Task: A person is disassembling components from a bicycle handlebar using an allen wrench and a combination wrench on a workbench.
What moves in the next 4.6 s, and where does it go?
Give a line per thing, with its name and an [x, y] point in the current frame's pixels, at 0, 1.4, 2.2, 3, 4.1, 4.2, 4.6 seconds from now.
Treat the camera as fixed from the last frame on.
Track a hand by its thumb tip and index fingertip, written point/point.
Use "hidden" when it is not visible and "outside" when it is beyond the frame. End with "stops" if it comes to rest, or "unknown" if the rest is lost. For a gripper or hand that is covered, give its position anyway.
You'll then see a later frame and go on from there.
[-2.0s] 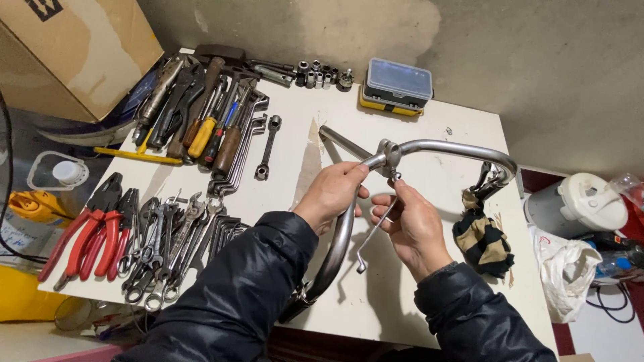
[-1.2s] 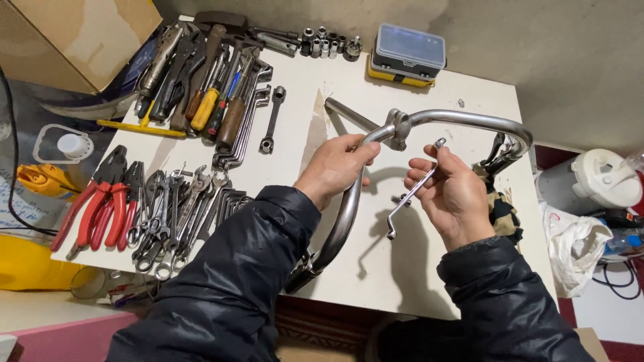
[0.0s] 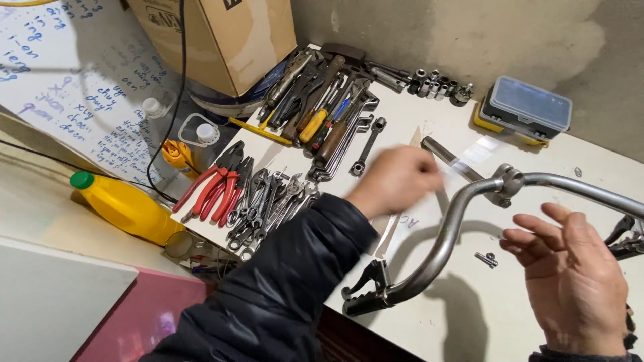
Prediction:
silver offset ring wrench: [391, 223] [347, 140] hidden hidden hidden hidden hidden
dark open-end wrench: hidden hidden hidden hidden [278, 200] [276, 193] [353, 165]
left hand: [444, 183]/[442, 190] [333, 163]/[339, 162] [314, 114]/[315, 108] [279, 192]/[274, 189] [292, 187]/[278, 183] [288, 176]/[277, 174] [352, 138]/[331, 146]
right hand: [577, 211]/[545, 208] [524, 223]/[506, 224] [518, 224]/[505, 239] [508, 222]/[501, 228] [497, 226]/[488, 234] [500, 225]/[491, 233] [523, 227]/[513, 223]

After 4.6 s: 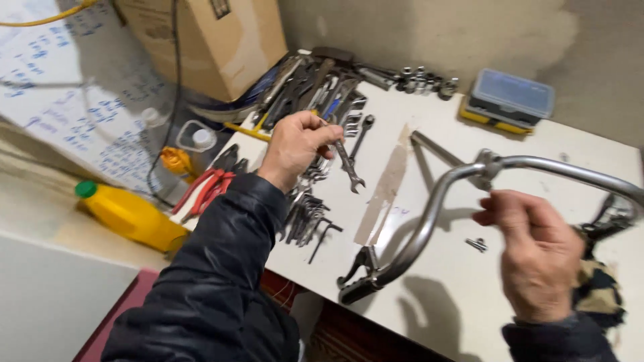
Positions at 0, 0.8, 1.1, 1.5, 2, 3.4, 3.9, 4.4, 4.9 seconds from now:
chrome bicycle handlebar with stem: [486, 165] [486, 165] [487, 166] [488, 166] [491, 165] [478, 180] [486, 190] [475, 174] [460, 186]
dark open-end wrench: [342, 154] [505, 223] [505, 227] [475, 214] [473, 213] [470, 228] [488, 251] [503, 233] [483, 247]
left hand: [340, 128]/[321, 137] [513, 201]/[501, 204] [474, 189]/[451, 169] [456, 189]/[441, 175] [463, 192]/[448, 176] [512, 181]/[484, 193] [527, 187]/[487, 202] [493, 149]/[491, 179] [466, 162]/[479, 200]
right hand: [500, 199]/[492, 197] [505, 235]/[504, 224] [504, 231]/[495, 223] [477, 215]/[469, 211] [475, 209]/[467, 202] [480, 216]/[459, 217] [494, 231]/[471, 233] [508, 208]/[480, 214] [492, 209]/[457, 216]

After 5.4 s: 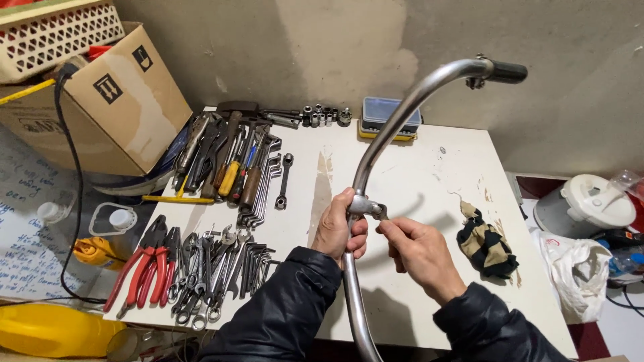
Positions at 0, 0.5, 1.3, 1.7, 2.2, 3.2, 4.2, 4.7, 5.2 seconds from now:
chrome bicycle handlebar with stem: [358, 204] [358, 209] [368, 209] [368, 211] [371, 212] [365, 209] [362, 207] stops
dark open-end wrench: [399, 237] [412, 228] [391, 249] [386, 258] [422, 209] [386, 254] [395, 246] [402, 240] [409, 199]
left hand: [351, 188]/[368, 199] [356, 192]/[364, 208] [364, 190]/[367, 209] [364, 192]/[367, 214] [369, 194]/[370, 214] [360, 191]/[368, 211] [356, 189]/[363, 209] stops
right hand: [381, 220]/[378, 238] [391, 226]/[401, 235] [390, 235]/[382, 250] [386, 235]/[377, 249] [407, 211]/[410, 214] [388, 239]/[379, 249] [390, 233]/[386, 241] [391, 232]/[387, 235] [397, 199]/[399, 207]

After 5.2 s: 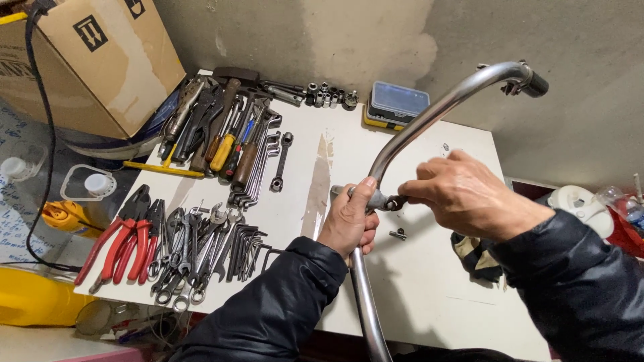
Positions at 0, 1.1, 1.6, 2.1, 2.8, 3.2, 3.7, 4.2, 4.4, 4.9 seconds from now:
dark open-end wrench: [426, 195] [404, 234] [428, 201] [410, 242] [427, 214] [420, 190] [428, 202] [401, 240] [394, 244] [413, 233]
right hand: [413, 193]/[413, 202] [395, 218]/[387, 219] [414, 200]/[414, 206] [404, 230]/[398, 230] [408, 211]/[399, 209] [424, 197]/[414, 203] [440, 207]/[420, 209] [395, 225]/[392, 228] [393, 224]/[388, 227] [401, 217]/[394, 222]

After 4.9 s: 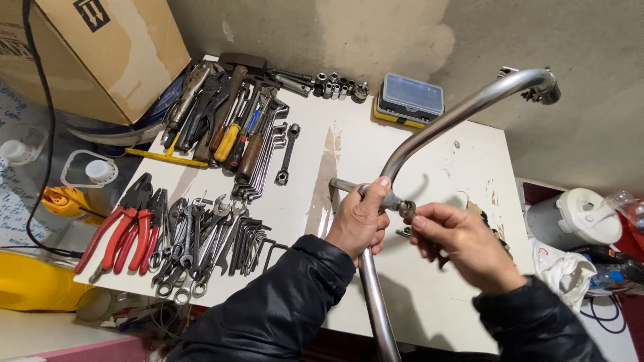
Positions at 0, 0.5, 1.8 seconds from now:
dark open-end wrench: [426, 235] [431, 192] [408, 240]
right hand: [413, 218]/[405, 223] [436, 199]/[426, 203] [403, 219]/[398, 222]

